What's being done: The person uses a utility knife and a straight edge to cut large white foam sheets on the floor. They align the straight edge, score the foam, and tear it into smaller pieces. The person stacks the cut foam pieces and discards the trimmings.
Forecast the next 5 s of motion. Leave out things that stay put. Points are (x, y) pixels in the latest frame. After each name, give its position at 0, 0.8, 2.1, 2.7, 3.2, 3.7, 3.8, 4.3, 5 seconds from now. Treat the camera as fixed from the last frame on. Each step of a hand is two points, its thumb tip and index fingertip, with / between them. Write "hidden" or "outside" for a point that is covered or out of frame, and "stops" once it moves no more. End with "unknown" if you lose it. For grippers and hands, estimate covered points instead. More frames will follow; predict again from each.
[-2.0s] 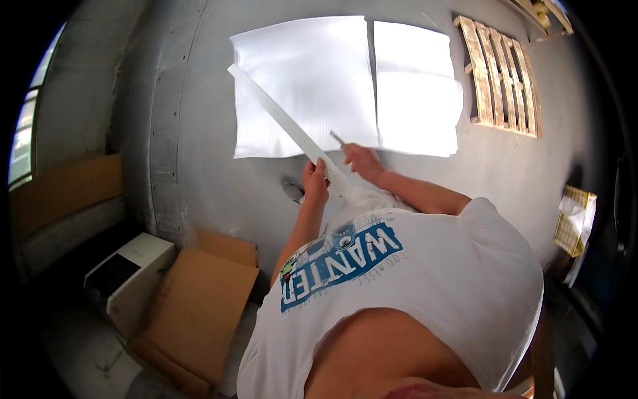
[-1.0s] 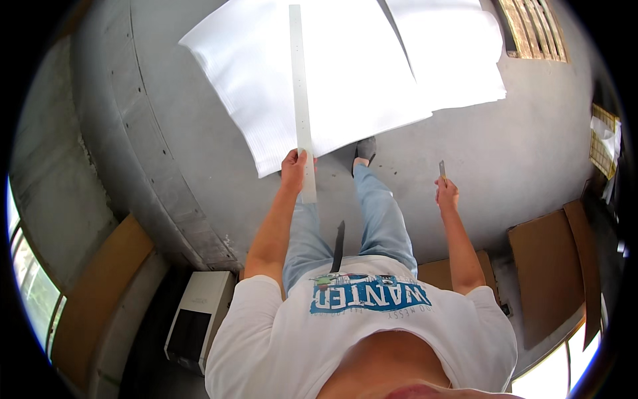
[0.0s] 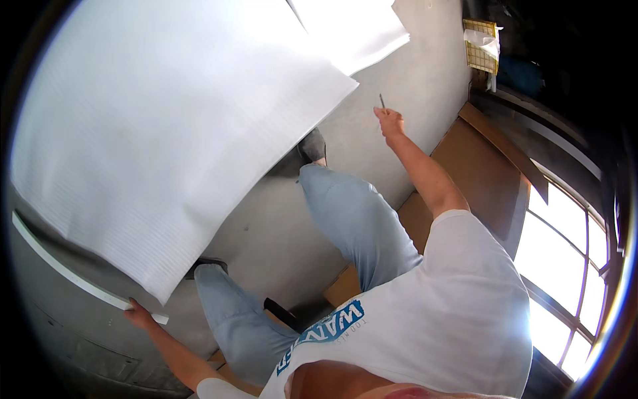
long white straight edge: (75, 280) (88, 261) stops
utility knife: (383, 104) hidden hidden hidden (302, 122) (326, 116) (338, 107) outside outside
stack of narrow white foam pieces: (354, 25) (339, 8) (417, 55) outside (238, 36) outside hidden outside (125, 14)
left hand: (128, 296)/(128, 305) (246, 27)/(234, 29) outside/(306, 1) unknown
right hand: (374, 107)/(375, 114) (362, 53)/(352, 57) (442, 107)/(437, 102) (334, 97)/(340, 80) (287, 127)/(289, 124) (310, 122)/(310, 113) (317, 107)/(318, 98) outside outside

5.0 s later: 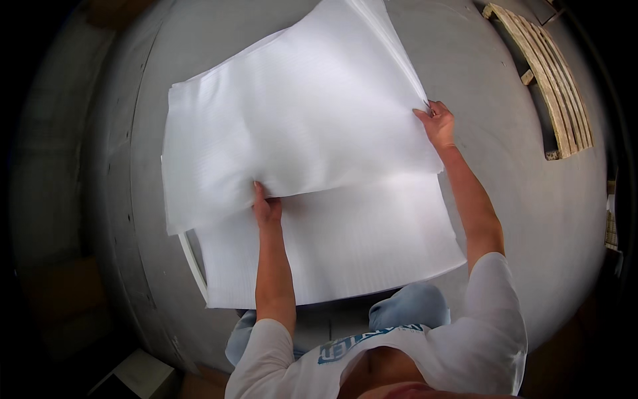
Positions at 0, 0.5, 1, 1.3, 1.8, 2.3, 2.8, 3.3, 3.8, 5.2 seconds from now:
long white straight edge: (187, 253) (187, 253) (187, 253) (187, 253) (187, 253) (187, 253) (187, 253) (187, 253) (187, 253) (226, 225)
utility knife: (430, 108) (408, 84) (414, 174) (411, 233) (389, 187) (398, 141) (405, 94) (358, 47) hidden (442, 194)
stack of narrow white foam pieces: (294, 120) (297, 110) (300, 150) (284, 180) (284, 180) (322, 121) (317, 111) (289, 101) (502, 91) (493, 85)
left hand: (253, 182)/(257, 175) (252, 174)/(260, 172) (250, 178)/(256, 185) (345, 287)/(349, 274) (324, 239)/(319, 233) (271, 166)/(276, 168) (261, 171)/(268, 171) (231, 175)/(239, 166) (418, 57)/(406, 57) (242, 260)/(231, 259)
right hand: (414, 111)/(422, 106) (395, 91)/(410, 93) (430, 111)/(432, 115) (411, 237)/(407, 229) (380, 192)/(384, 196) (430, 138)/(420, 150) (396, 93)/(393, 109) (350, 90)/(358, 91) (507, 193)/(502, 181) (436, 199)/(432, 197)

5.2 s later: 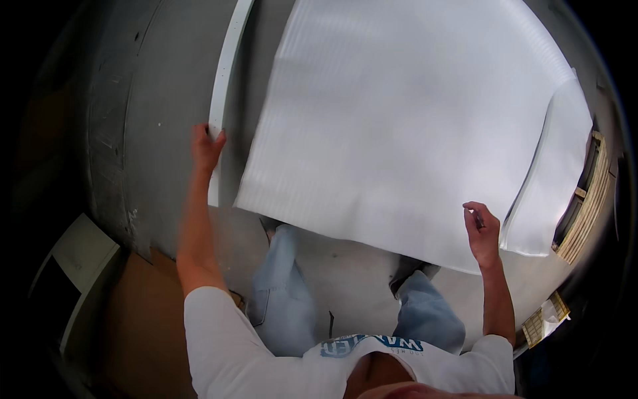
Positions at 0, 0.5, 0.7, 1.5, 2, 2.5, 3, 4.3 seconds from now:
long white straight edge: (221, 85) (339, 37) (337, 61) (343, 36) (343, 36) (343, 36) (343, 36) (500, 67)
utility knife: (475, 214) (482, 299) (479, 322) outside (74, 376) hidden (302, 66) (475, 51)
left hand: (220, 132)/(207, 127) (329, 124)/(306, 110) (347, 178)/(313, 151) (174, 342)/(170, 327) (34, 197)/(40, 190) unknown
right hand: (466, 213)/(465, 209) (474, 298)/(473, 298) (472, 320)/(472, 320) outside (41, 310)/(63, 311) unknown

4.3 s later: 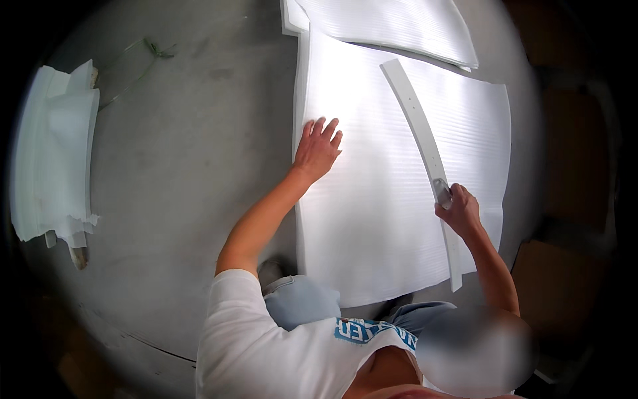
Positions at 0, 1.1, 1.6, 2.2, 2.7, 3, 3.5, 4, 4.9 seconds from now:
long white straight edge: (434, 165) (351, 147) (352, 148) (333, 135) (321, 143) (323, 175) (317, 199) (319, 193) (316, 194)
utility knife: (446, 195) (361, 168) (363, 169) (343, 154) (331, 160) (379, 212) (355, 253) (360, 249) (328, 301)
left hand: (336, 152)/(337, 132) (309, 88)/(299, 94) (313, 78)/(300, 76) (306, 73)/(300, 80) (308, 76)/(297, 75) (321, 143)/(318, 126) (329, 197)/(326, 192) (324, 193)/(327, 189) (320, 193)/(325, 188)
right hand: (438, 206)/(449, 199) (345, 171)/(361, 170) (346, 175)/(361, 177) (326, 161)/(343, 162) (317, 165)/(334, 165) (366, 213)/(363, 219) (350, 253)/(341, 255) (352, 252)/(344, 256) (320, 299)/(320, 309)

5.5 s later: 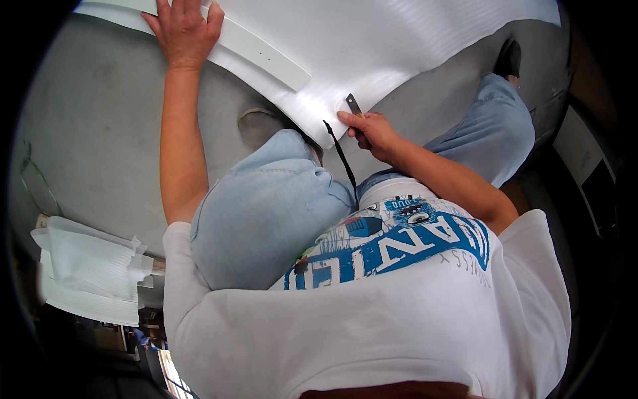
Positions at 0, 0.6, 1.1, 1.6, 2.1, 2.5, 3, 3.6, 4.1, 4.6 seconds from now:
long white straight edge: (199, 20) (204, 27) outside outside outside outside hidden hidden outside outside
utility knife: (355, 107) (360, 118) (251, 29) (225, 12) (219, 21) (219, 19) outside outside (269, 15) hidden
left hand: (206, 7)/outside (217, 5)/outside (134, 8)/(106, 22) (142, 6)/(119, 8) (143, 9)/(117, 4) (145, 14)/(124, 8) (141, 14)/(122, 7) (143, 9)/(125, 1) (145, 11)/(125, 4) (130, 17)/(112, 6)
right hand: (340, 114)/(352, 125) (350, 125)/(360, 141) (243, 32)/(249, 12) (216, 32)/(229, 6) (217, 30)/(232, 6) (214, 31)/(229, 10) outside outside (260, 16)/(274, 0) outside

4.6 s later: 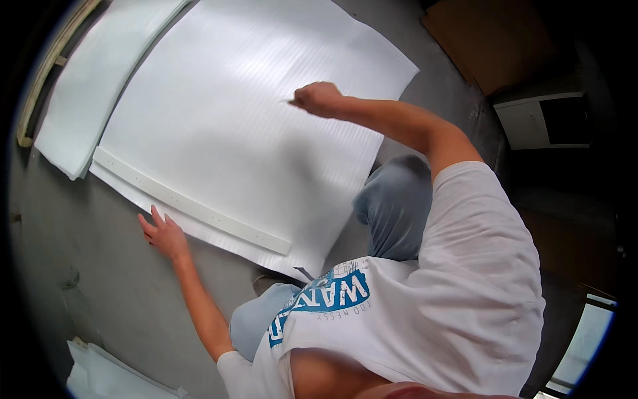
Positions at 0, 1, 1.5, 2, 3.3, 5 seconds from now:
utility knife: (292, 101) (374, 45) (372, 37) (367, 45) (237, 62) hidden
large white foam sheet: (249, 125) (249, 125) (262, 92) (253, 96) (220, 158) (258, 193)
left hand: (165, 216)/(152, 204) (318, 78)/(300, 76) (373, 48)/(363, 50) (368, 46)/(364, 50) (253, 226)/(248, 232) unknown
right hand: (293, 108)/(302, 106) (375, 50)/(379, 45) (374, 43)/(374, 49) (367, 46)/(364, 52) (227, 68)/(225, 55) (347, 210)/(355, 226)

